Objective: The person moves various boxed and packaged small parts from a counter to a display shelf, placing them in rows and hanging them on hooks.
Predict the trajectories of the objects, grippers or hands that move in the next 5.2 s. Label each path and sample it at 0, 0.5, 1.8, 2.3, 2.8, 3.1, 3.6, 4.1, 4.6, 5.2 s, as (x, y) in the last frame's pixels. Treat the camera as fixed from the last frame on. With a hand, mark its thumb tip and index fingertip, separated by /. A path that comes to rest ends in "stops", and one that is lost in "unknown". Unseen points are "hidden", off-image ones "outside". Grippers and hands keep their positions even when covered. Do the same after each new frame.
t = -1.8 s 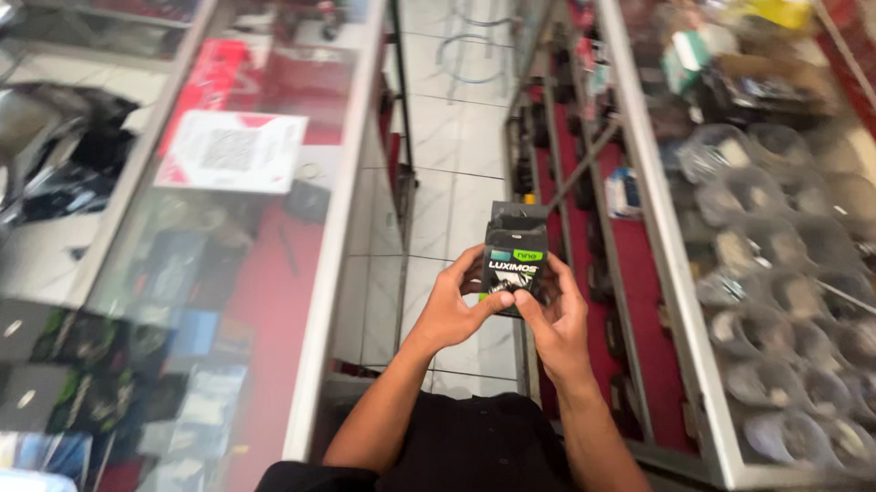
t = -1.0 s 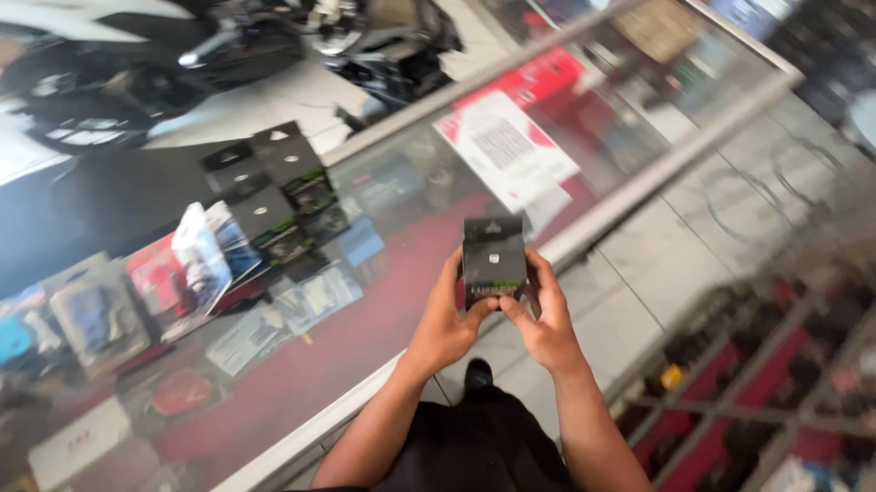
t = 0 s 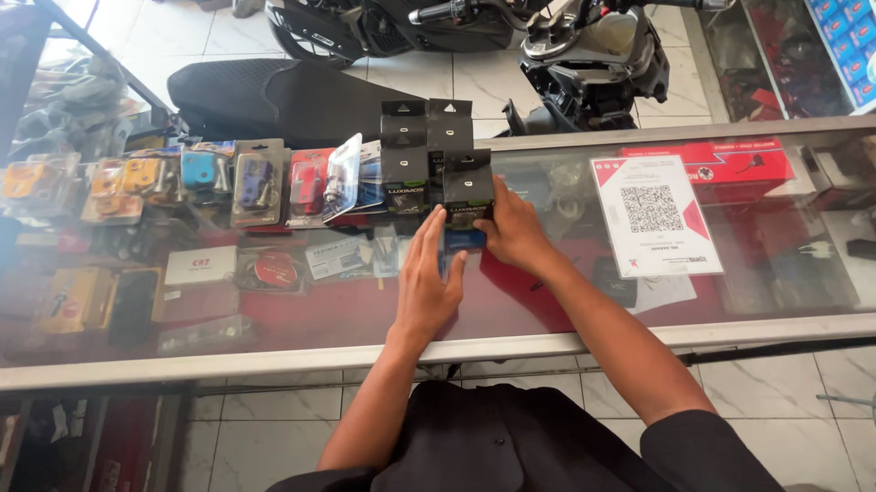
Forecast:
black and green Luximos box: (468, 190) (464, 181) (459, 176) (459, 170) (446, 182) stops
left hand: (461, 254)/(440, 209) (455, 244)/(438, 201) (466, 255)/(450, 216) (472, 255)/(458, 218) (477, 280)/(471, 240) (500, 324)/(507, 279) (573, 458)/(601, 424) outside outside outside
right hand: (479, 225)/(489, 175) (466, 223)/(482, 182) (465, 212)/(480, 195) (468, 211)/(483, 192) (486, 274)/(488, 254) (511, 327)/(512, 309) (584, 488)/(612, 470) outside outside outside

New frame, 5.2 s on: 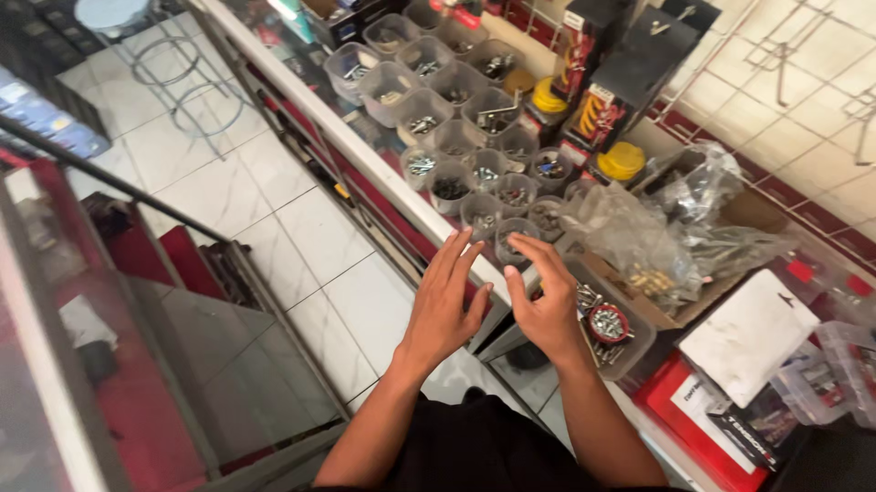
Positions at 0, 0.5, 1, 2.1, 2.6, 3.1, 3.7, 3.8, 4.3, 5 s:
black N-Max box with yellow spring picture: (616, 96) (616, 96) (623, 54) (567, 147) (484, 227) (357, 270) (148, 292) (99, 303) outside outside
left hand: (489, 289)/(480, 243) (561, 199)/(563, 151) outside (547, 177)/(561, 117) (493, 282)/(480, 234) (375, 311)/(353, 276) (165, 327)/(132, 301) (120, 333)/(76, 311) outside outside
right hand: (511, 269)/(513, 240) (598, 216)/(613, 187) (565, 115)/(633, 67) (560, 172)/(597, 144) (494, 261)/(507, 217) (377, 303)/(371, 251) (174, 321)/(159, 283) (129, 326)/(109, 294) outside outside

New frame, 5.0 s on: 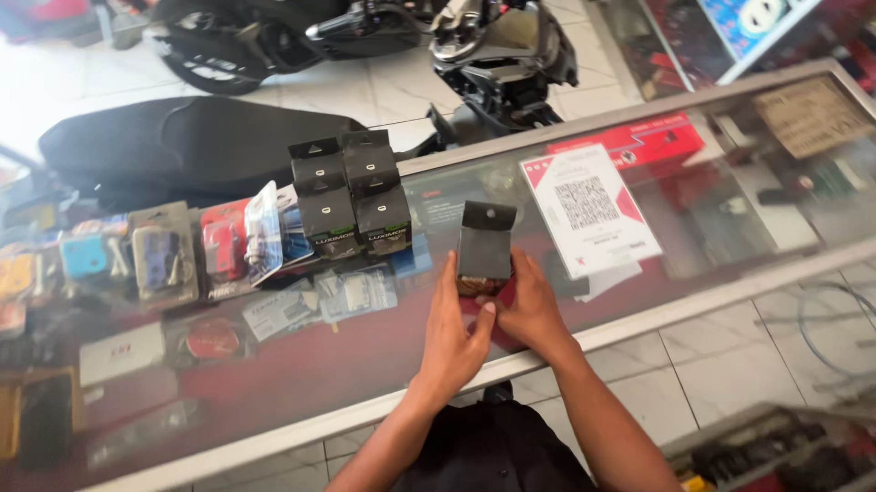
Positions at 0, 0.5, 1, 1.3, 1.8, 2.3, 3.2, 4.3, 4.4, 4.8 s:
black N-Max box with yellow spring picture: (485, 254) (438, 182) (411, 160) (410, 161) (409, 158) (413, 154) (411, 161) (411, 161) (411, 161) hidden
left hand: (487, 307)/(448, 254) (466, 253)/(430, 215) (449, 258)/(442, 234) (452, 261)/(446, 239) (461, 262)/(456, 240) (470, 261)/(466, 240) (499, 297)/(497, 266) outside outside outside
right hand: (482, 299)/(498, 253) (457, 227)/(466, 185) (438, 205)/(448, 153) (438, 209)/(446, 155) (437, 207)/(445, 152) (439, 204)/(448, 159) (511, 294)/(511, 260) outside outside outside

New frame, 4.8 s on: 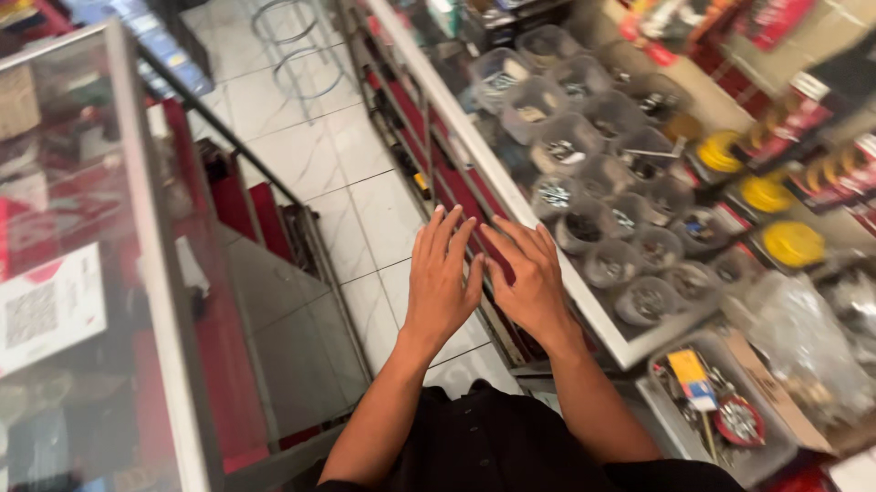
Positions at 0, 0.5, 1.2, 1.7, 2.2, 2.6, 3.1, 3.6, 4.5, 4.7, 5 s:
black N-Max box with yellow spring picture: (840, 167) (840, 167) outside (873, 164) (872, 176) (783, 216) (663, 237) (527, 239) (256, 182) (198, 186) (138, 199)
left hand: (479, 258)/(472, 221) (644, 279)/(653, 240) outside outside outside (814, 230)/(837, 170) (686, 265)/(682, 213) (541, 270)/(524, 233) (248, 223)/(218, 181) (196, 222)/(149, 186) (153, 222)/(91, 204)
right hand: (490, 261)/(485, 226) (677, 266)/(710, 230) (845, 143)/outside (841, 191)/outside (862, 204)/outside (790, 241)/(842, 216) (681, 289)/(714, 237) (539, 295)/(549, 240) (245, 213)/(241, 169) (189, 212)/(182, 173) (138, 214)/(120, 186)

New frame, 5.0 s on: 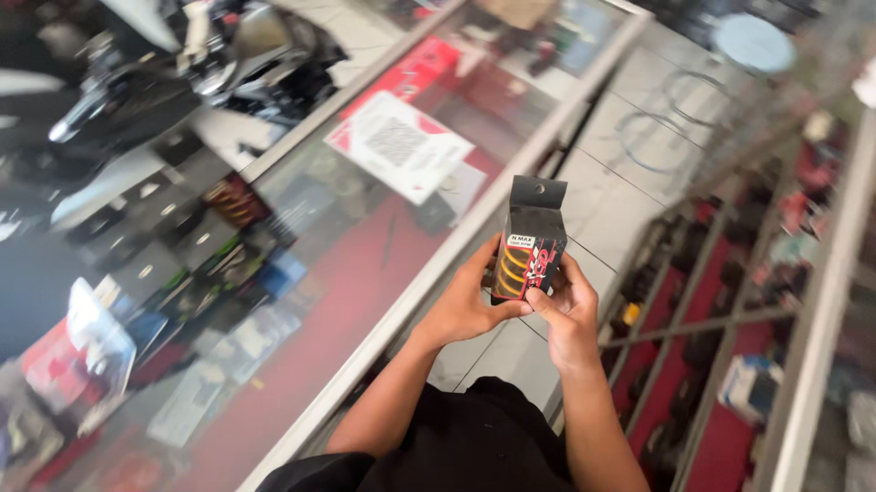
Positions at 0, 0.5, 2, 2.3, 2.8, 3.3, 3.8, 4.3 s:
black N-Max box with yellow spring picture: (530, 249) (547, 125) (359, 132) (360, 128) (362, 125) (362, 125) (351, 144) (351, 144)
left hand: (528, 312)/(511, 232) (490, 230)/(441, 176) (382, 236)/(323, 209) (385, 233)/(328, 207) (388, 233)/(331, 208) (388, 233)/(334, 207) (399, 233)/(351, 202) (448, 267)/(421, 229)
right hand: (528, 290)/(542, 246) (478, 226)/(473, 179) (333, 209)/(313, 155) (335, 208)/(316, 157) (334, 204)/(321, 166) (331, 203)/(326, 170) (369, 191)/(360, 168) (458, 239)/(453, 221)

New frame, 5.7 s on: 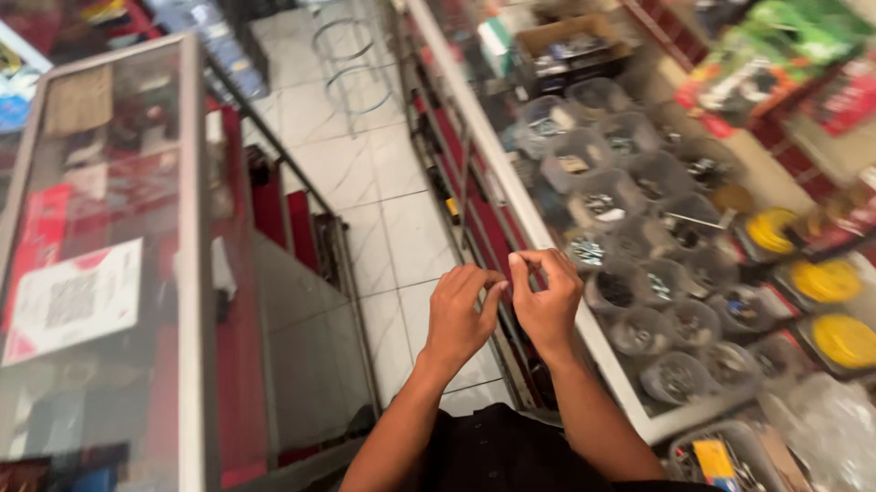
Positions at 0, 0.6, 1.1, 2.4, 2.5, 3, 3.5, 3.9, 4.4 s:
tall black box with yellow spring picture: (838, 219) (838, 219) (838, 219) (861, 188) (856, 191) (831, 199) (825, 202) (779, 267) (679, 281)
left hand: (503, 285)/(499, 284) (674, 292)/(676, 282) (857, 205)/outside outside outside outside outside (781, 271)/(821, 225) (687, 330)/(688, 285)
right hand: (514, 255)/(520, 257) (703, 275)/(712, 275) (833, 226)/outside (864, 200)/outside (857, 206)/outside (833, 228)/outside (824, 233)/outside (802, 299)/outside (702, 327)/(727, 285)

